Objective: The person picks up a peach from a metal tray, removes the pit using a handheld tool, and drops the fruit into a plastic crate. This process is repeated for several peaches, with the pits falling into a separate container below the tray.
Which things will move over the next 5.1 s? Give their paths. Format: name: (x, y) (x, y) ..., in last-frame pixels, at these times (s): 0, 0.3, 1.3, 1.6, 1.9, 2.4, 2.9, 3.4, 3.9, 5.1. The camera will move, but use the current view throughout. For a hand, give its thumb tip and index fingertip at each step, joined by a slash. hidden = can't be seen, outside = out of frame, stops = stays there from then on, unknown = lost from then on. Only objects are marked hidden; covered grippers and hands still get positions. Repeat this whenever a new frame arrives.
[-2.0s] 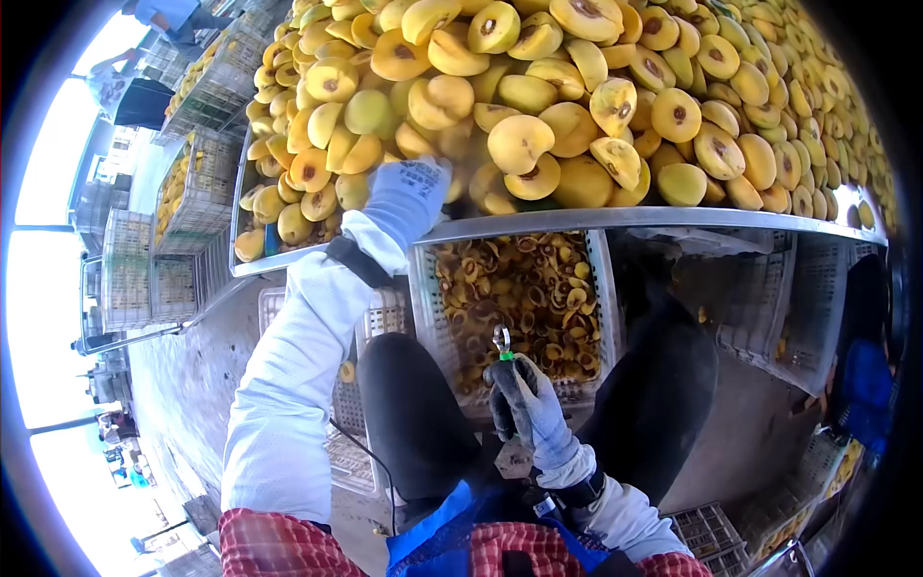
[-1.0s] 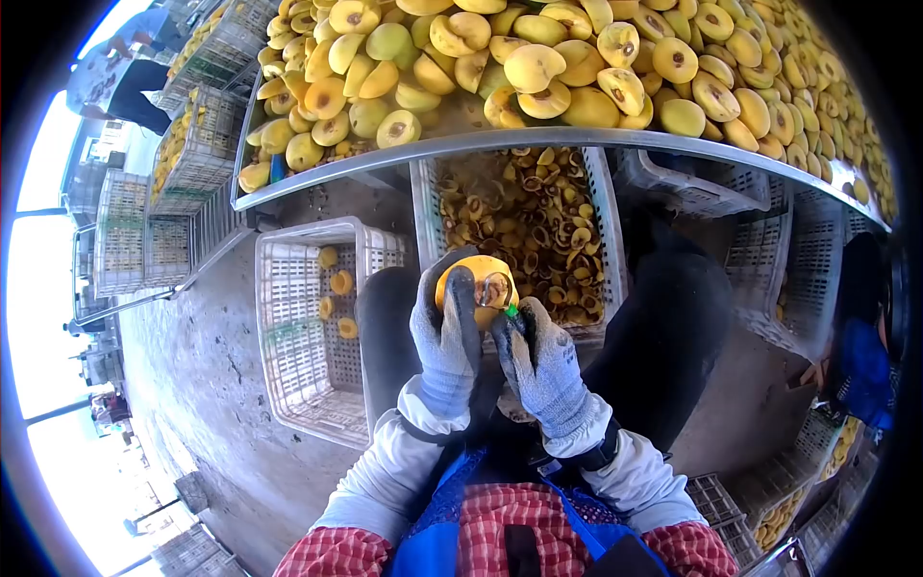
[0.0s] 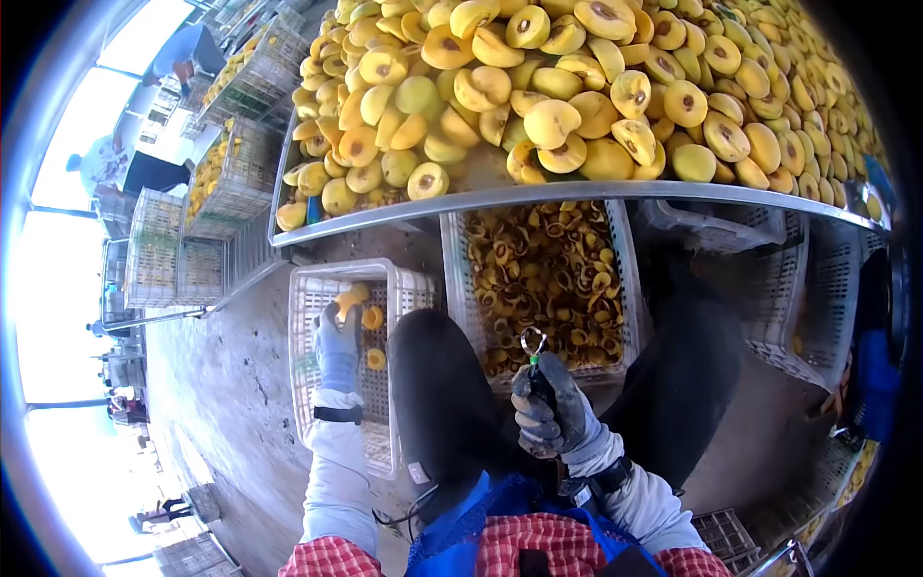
pitting tool with green collar: (534, 361) (546, 329) (536, 347) (537, 373) (541, 379) (542, 384) (533, 382) (534, 384) (541, 338) (561, 327)
yellow peach half: (427, 182) (436, 177) (514, 321) (518, 345) (523, 355) (519, 362) (522, 363) (411, 355) hidden hidden
yellow-green peach half: (339, 198) (339, 198) (339, 198) (339, 198) (339, 198) (339, 198) (339, 198) (339, 198) (339, 198) (302, 197)
left hand: (349, 303)/(337, 296) (436, 181)/(393, 174) (501, 316)/(502, 294) (497, 343)/(504, 323) (505, 358)/(506, 330) (504, 369)/(496, 337) (517, 357)/(525, 331) (390, 342)/(407, 327) (426, 167)/(384, 152) (312, 193)/(294, 173)
right hand: (553, 356)/(524, 392) (553, 332)/(528, 359) (528, 364)/(540, 349) (528, 393)/(531, 359) (531, 403)/(540, 371) (534, 404)/(541, 372) (536, 394)/(513, 407) (552, 374)/(532, 407) (554, 341)/(525, 372) (552, 337)/(548, 345)

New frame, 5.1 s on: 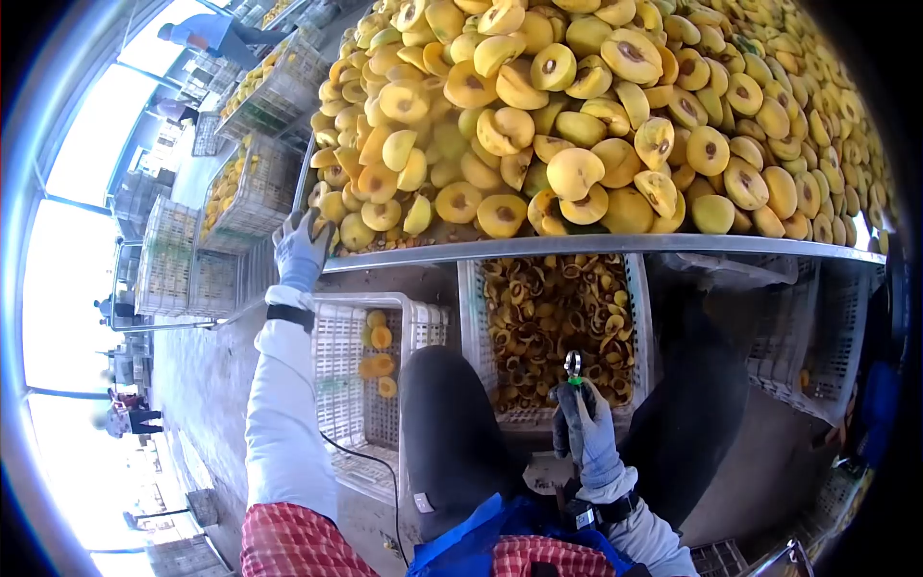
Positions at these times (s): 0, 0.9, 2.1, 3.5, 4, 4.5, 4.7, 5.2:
pitting tool with green collar: (574, 381) (563, 379) (541, 444) (563, 383) (588, 369) (537, 429) (537, 441) (533, 462)
yellow-green peach half: (320, 231) (526, 393) (521, 417) hidden hidden hidden hidden hidden
golden peach half: (502, 215) (502, 215) (502, 215) (507, 206) (544, 397) (518, 418) (523, 429) (532, 434)
left hand: (330, 228)/(312, 206) (521, 411)/(508, 350) (511, 418)/(516, 393) (514, 213)/(500, 197) (541, 380)/(542, 368) (492, 399)/(518, 377) (517, 416)/(525, 392) (530, 409)/(545, 406)
right hand: (565, 390)/(561, 397) (540, 406)/(533, 377) (535, 468)/(539, 446) (579, 385)/(546, 409) (566, 381)/(571, 369) (527, 444)/(541, 434) (526, 453)/(534, 443) (547, 442)/(533, 485)

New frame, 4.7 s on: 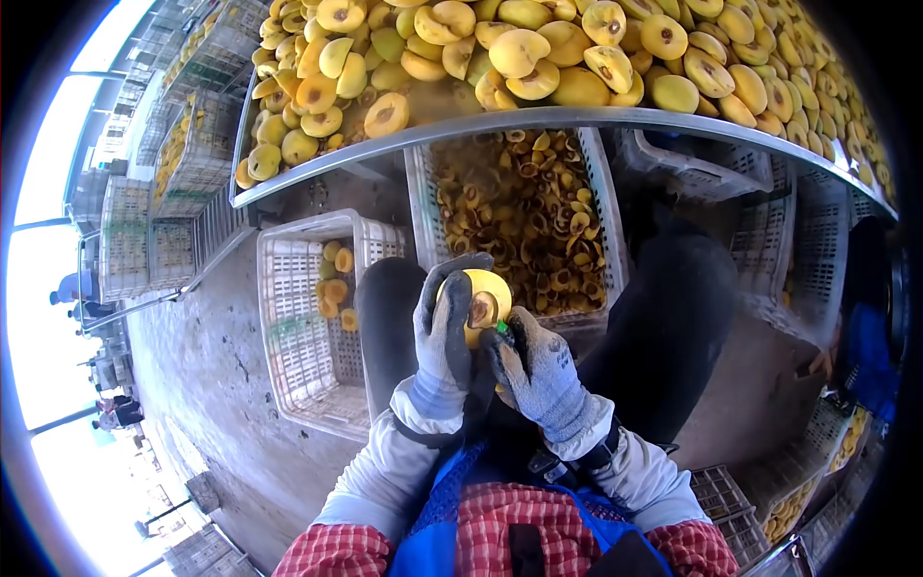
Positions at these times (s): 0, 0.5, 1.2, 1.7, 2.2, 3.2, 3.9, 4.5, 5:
pitting tool with green collar: (502, 329) (500, 353) (508, 320) (524, 284) (509, 262) (503, 326) (516, 280) (593, 198) (535, 261)
golden peach half: (480, 304) (495, 316) (368, 318) hidden hidden hidden hidden hidden hidden
orange-yellow peach half: (387, 115) (387, 115) (387, 115) (397, 110) (488, 246) (503, 307) (326, 245) hidden hidden
left hand: (470, 285)/(479, 264) (488, 284)/(507, 285) (322, 303)/(357, 289) (409, 109)/(382, 93) (479, 222)/(487, 214) (482, 285)/(500, 270) (378, 182)/(366, 163) (473, 118)/(460, 100) (538, 64)/(516, 30)
right hand: (491, 344)/(499, 333) (514, 329)/(503, 380) (523, 308)/(493, 347) (530, 280)/(511, 316) (513, 271)/(501, 287) (519, 337)/(485, 362) (529, 277)/(505, 316) (601, 191)/(577, 223) (532, 273)/(532, 272)

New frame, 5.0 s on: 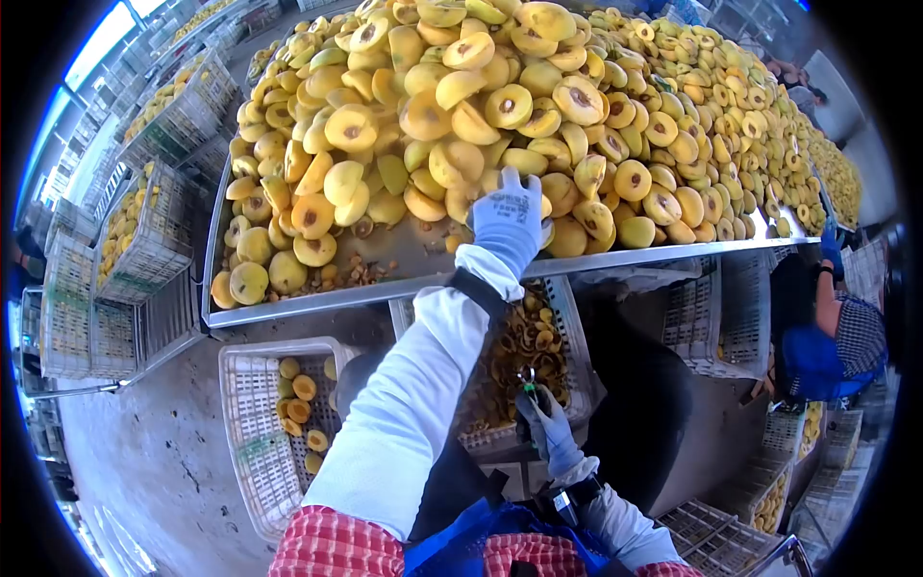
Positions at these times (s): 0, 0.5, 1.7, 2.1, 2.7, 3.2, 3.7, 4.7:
pitting tool with green collar: (529, 387) (470, 431) (541, 426) (531, 388) (523, 381) (543, 409) (527, 422) (520, 403)
pale yellow peach half: (516, 199) (443, 415) (380, 427) hidden hidden hidden hidden hidden
yellow peach half: (343, 182) (343, 182) (343, 182) (343, 182) (491, 363) (501, 384) (504, 400) hidden
pale yellow peach half: (353, 203) (353, 203) (353, 203) (353, 203) (353, 203) (353, 203) (353, 203) (379, 247)
left hand: (546, 224)/(529, 189) (428, 404)/(433, 384) (357, 425)/(368, 402) (374, 204)/(331, 171) (501, 334)/(506, 331) (519, 382)/(512, 357) (539, 383)/(538, 370) (410, 258)/(367, 236)
right hand: (529, 398)/(526, 395) (464, 452)/(464, 432) (551, 416)/(544, 445) (545, 387)/(519, 418) (521, 401)/(521, 385) (540, 432)/(550, 402) (525, 434)/(514, 427) (533, 395)/(513, 432)

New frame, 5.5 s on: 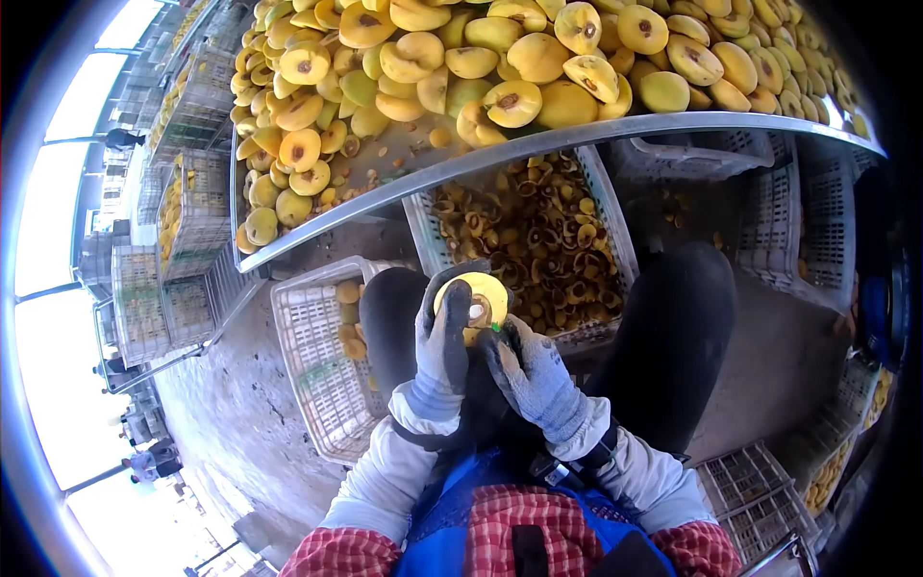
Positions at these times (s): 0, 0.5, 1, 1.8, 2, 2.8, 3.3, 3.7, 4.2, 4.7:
pitting tool with green collar: (495, 327) (514, 342) (494, 311) (491, 323) (493, 333) (500, 314) (527, 266) (506, 314) (530, 336) (522, 360)
pale yellow peach half: (473, 304) (460, 335) hidden hidden hidden hidden hidden hidden hidden hidden
orange peach half with red pit: (300, 150) (300, 150) (298, 150) (477, 300) (480, 309) hidden hidden hidden hidden hidden
large golden peach half: (298, 111) (298, 111) (298, 111) (298, 111) (298, 111) (298, 111) (335, 137) (476, 274) (515, 339) (511, 357)
left hand: (460, 287)/(473, 270) (425, 315)/(461, 306) (300, 162)/(269, 154) (443, 285)/(464, 269) (449, 298)/(467, 276) (303, 212)/(284, 200) (333, 157)/(319, 137) (455, 274)/(464, 252) (486, 301)/(483, 275) (499, 311)/(510, 293)
right hand: (487, 348)/(492, 333) (531, 326)/(516, 383) (511, 307)/(486, 350) (486, 343)/(488, 321) (488, 362)/(486, 336) (520, 305)/(494, 349) (534, 271)/(507, 307) (500, 323)/(507, 317) (522, 354)/(521, 334) (537, 350)/(526, 397)

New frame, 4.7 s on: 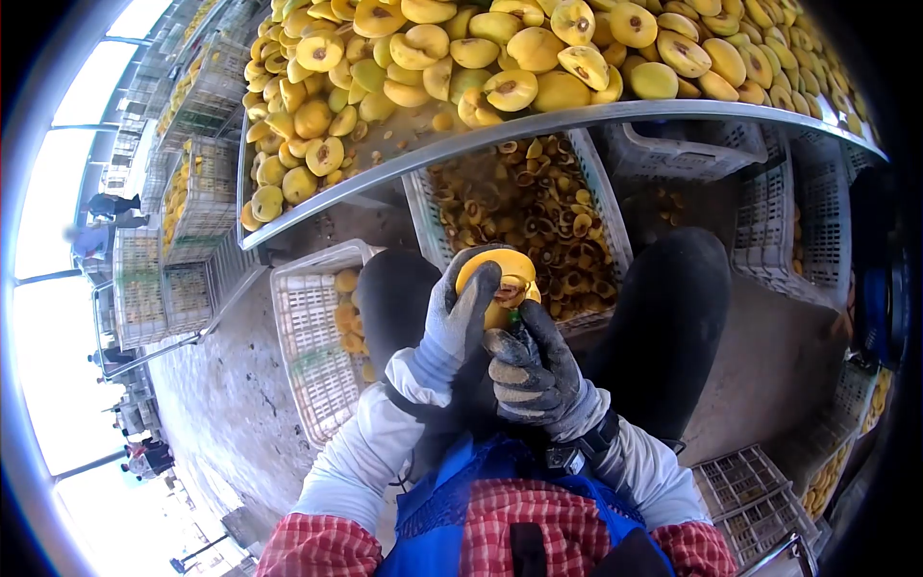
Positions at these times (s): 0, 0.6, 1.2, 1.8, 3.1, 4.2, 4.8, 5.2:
pitting tool with green collar: (513, 316) (508, 310) (442, 338) (504, 262) (500, 304) (489, 339) (478, 310) (488, 263)
large golden peach half: (499, 284) (403, 313) hidden hidden hidden hidden hidden hidden
yellow peach half: (325, 156) (325, 156) (325, 156) (333, 150) (475, 291) (485, 300) hidden hidden
left hand: (491, 269)/(502, 256) (385, 286)/(398, 272) (532, 280)/(528, 227) (347, 145)/(318, 133) (458, 272)/(476, 264) (486, 292)/(506, 277) (309, 222)/(290, 202) (308, 93)/(282, 86)
right hand: (529, 309)/(517, 352) (522, 299)/(503, 348) (456, 355)/(439, 344) (492, 270)/(492, 281) (494, 324)/(496, 312) (504, 325)/(488, 376) (498, 298)/(480, 344) (497, 264)/(477, 301)

